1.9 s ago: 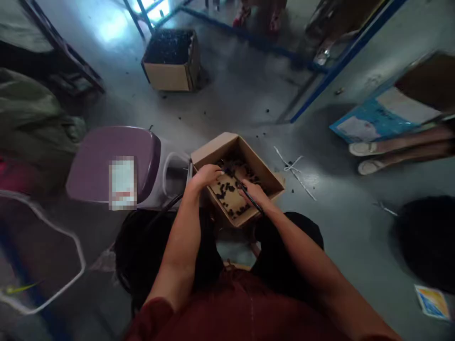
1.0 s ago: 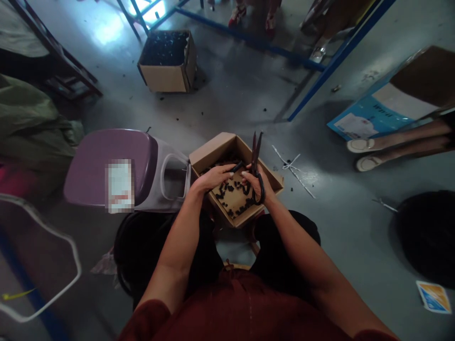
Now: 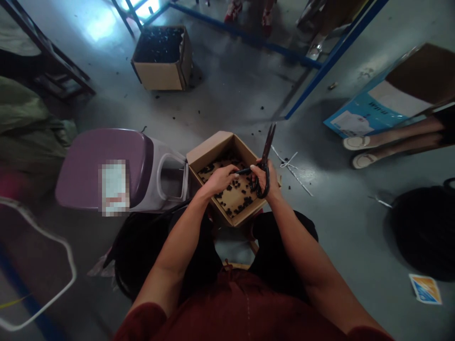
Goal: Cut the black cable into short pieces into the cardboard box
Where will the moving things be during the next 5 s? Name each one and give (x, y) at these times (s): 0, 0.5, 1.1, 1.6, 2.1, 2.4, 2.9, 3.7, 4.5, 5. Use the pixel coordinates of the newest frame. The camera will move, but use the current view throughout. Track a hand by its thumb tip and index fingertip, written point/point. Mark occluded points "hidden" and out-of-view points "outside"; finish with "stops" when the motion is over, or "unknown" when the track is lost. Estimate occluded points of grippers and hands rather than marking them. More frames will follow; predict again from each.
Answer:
large black-handled scissors: (264, 164) (244, 174) (240, 177) (241, 177) (240, 177) (239, 179) (237, 184) (251, 169) (254, 166) (254, 166)
long black cable: (242, 171) (220, 153) (224, 156) (224, 159) (222, 162) (221, 163) (218, 168) (211, 152) (219, 147) (233, 163)
left hand: (237, 175)/(240, 174) (216, 157)/(218, 163) (220, 159)/(223, 163) (221, 162)/(222, 169) unknown
right hand: (252, 166)/(257, 161) (237, 176)/(239, 172) (233, 183)/(235, 175) (235, 181)/(235, 178) (237, 184)/(237, 182) (238, 185)/(237, 183) (237, 190)/(238, 187) (244, 172)/(244, 173) (249, 166)/(248, 169) (244, 169)/(247, 166)

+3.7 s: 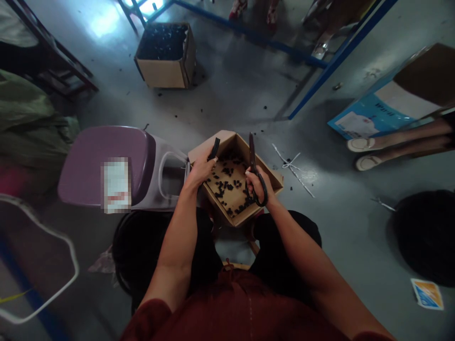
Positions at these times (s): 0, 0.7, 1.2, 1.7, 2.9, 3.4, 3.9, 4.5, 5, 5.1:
large black-handled scissors: (254, 170) (257, 167) (257, 166) (267, 163) (246, 175) (246, 176) (245, 175) (244, 179) stops
long black cable: (214, 152) (222, 146) (235, 163) (243, 174) (224, 149) (228, 155) stops
left hand: (216, 159)/(217, 143) (222, 154)/(225, 149) (234, 171)/(238, 166) (242, 183)/(245, 180) (219, 157)/(222, 154) (222, 162)/(226, 157) (223, 165)/(226, 160) (226, 165)/(228, 168) (226, 166)/(230, 163) (225, 166)/(229, 163)
right hand: (247, 172)/(247, 173) (252, 167)/(250, 169) (247, 169)/(249, 166) (253, 168)/(259, 161) (237, 180)/(240, 175) (238, 179)/(240, 175) (240, 179)/(240, 179) (240, 184)/(239, 178) (237, 185)/(236, 177) (236, 185)/(235, 179)

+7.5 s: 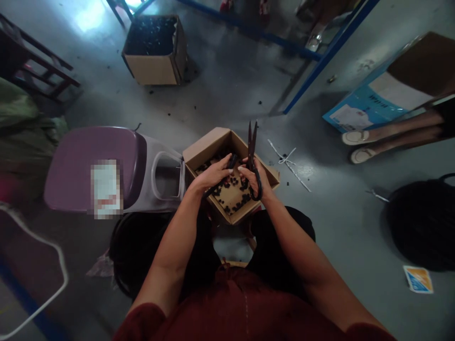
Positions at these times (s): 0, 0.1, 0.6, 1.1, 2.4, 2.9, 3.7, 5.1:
large black-handled scissors: (252, 161) (253, 160) (270, 157) (248, 166) (240, 177) (240, 178) (237, 180) (236, 183)
long black cable: (232, 163) (236, 165) (244, 169) (218, 151) (220, 157) (219, 159) (218, 163) (215, 165)
left hand: (233, 172)/(234, 154) (237, 175)/(234, 154) (240, 180)/(243, 173) (213, 159)/(217, 152) (212, 167)/(217, 161) (214, 168)/(218, 165) (214, 169)/(218, 168) (213, 170)/(217, 171)
right hand: (241, 169)/(245, 162) (241, 169)/(246, 161) (256, 160)/(260, 155) (240, 168)/(241, 166) (232, 182)/(233, 176) (233, 182)/(235, 179) (237, 187)/(234, 183) (234, 188)/(234, 185)

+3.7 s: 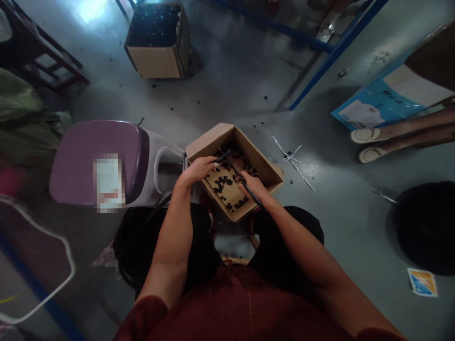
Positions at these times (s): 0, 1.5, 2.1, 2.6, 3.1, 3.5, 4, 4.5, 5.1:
large black-handled scissors: (240, 177) (239, 180) (259, 162) (265, 159) (241, 172) (241, 174) stops
long black cable: (221, 159) (217, 161) (243, 172) (242, 162) (220, 148) (223, 154) (222, 153) (221, 159) (222, 161)
left hand: (216, 166)/(221, 165) (216, 166)/(219, 167) (242, 179)/(244, 162) (235, 167)/(239, 165) (216, 156)/(220, 153) (220, 161)/(223, 158) (217, 161)/(220, 156) (217, 166)/(220, 164) (220, 165)/(220, 169)
right hand: (240, 184)/(237, 180) (236, 185)/(237, 182) (246, 167)/(250, 161) (254, 160)/(258, 158) (234, 178)/(237, 173) (234, 178)/(235, 174) (235, 178)/(237, 174) (235, 179)/(236, 179) (240, 183)/(237, 180)

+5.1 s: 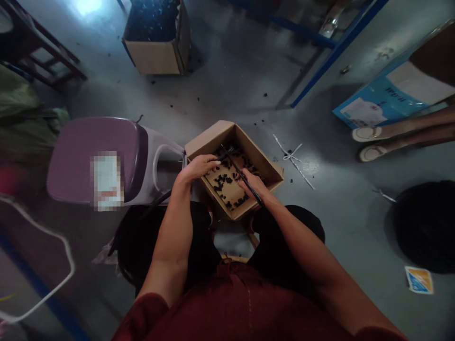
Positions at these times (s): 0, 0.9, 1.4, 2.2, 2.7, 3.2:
large black-handled scissors: (241, 174) (238, 177) (238, 179) (246, 172) (258, 214) (232, 273)
long black cable: (222, 159) (218, 161) (217, 165) (217, 157) (192, 196) (148, 241)
left hand: (219, 163)/(220, 167) (216, 167)/(215, 171) (216, 168)/(213, 174) (215, 158)/(215, 165) (202, 209)/(202, 195) (167, 235)/(164, 220)
right hand: (240, 182)/(237, 178) (239, 185)/(237, 182) (240, 186)/(238, 183) (240, 177)/(240, 174) (241, 231)/(247, 211) (206, 298)/(217, 260)

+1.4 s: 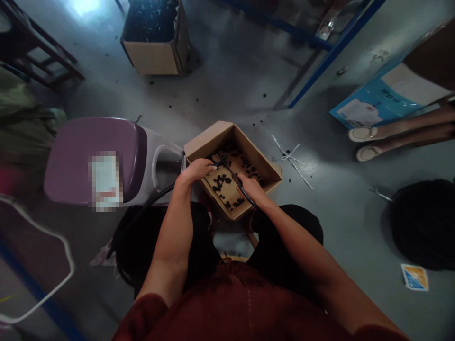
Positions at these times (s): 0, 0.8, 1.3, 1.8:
large black-handled scissors: (237, 179) (245, 171) (258, 213) (232, 271)
long black cable: (216, 165) (217, 157) (192, 196) (149, 240)
left hand: (215, 168)/(212, 174) (215, 159)/(214, 165) (202, 208)/(202, 195) (167, 234)/(165, 219)
right hand: (239, 186)/(237, 183) (239, 177)/(239, 174) (240, 230)/(246, 210) (207, 296)/(217, 259)

